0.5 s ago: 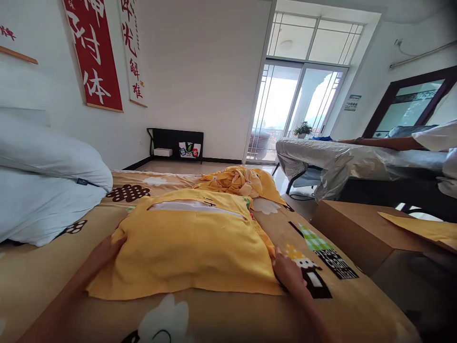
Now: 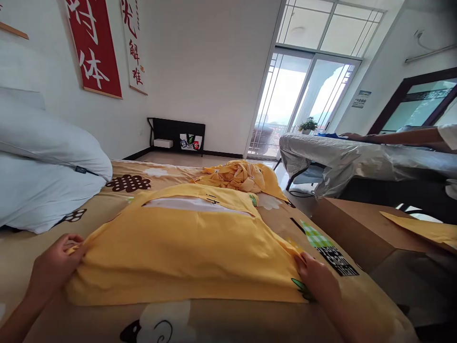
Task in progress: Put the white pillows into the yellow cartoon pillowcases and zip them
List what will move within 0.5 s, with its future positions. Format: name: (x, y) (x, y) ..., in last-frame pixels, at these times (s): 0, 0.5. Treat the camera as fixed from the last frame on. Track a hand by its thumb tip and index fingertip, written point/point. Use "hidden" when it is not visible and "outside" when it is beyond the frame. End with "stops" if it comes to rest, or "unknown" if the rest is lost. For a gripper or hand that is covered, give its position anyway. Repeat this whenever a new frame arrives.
left hand: (83, 244)/(80, 248) (150, 228)/(156, 218)
right hand: (295, 257)/(296, 264) (275, 235)/(279, 222)

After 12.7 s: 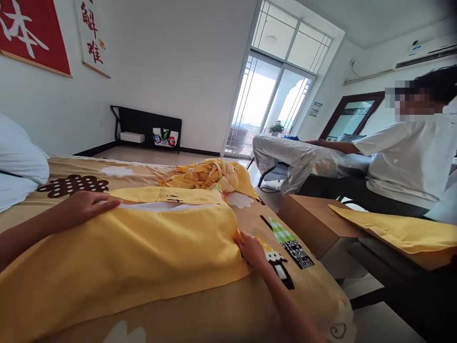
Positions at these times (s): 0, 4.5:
yellow cartoon pillowcase: (143, 250) (112, 272)
white pillow: (157, 206) (119, 219)
left hand: (116, 199)/(110, 205) (161, 239)/(169, 226)

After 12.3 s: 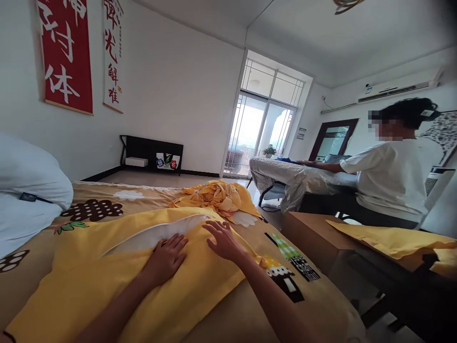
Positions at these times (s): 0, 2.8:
yellow cartoon pillowcase: (146, 269) (156, 259)
white pillow: (149, 238) (173, 278)
left hand: (184, 250)/(187, 238) (241, 246)/(245, 246)
right hand: (210, 239)/(204, 226) (274, 300)/(275, 309)

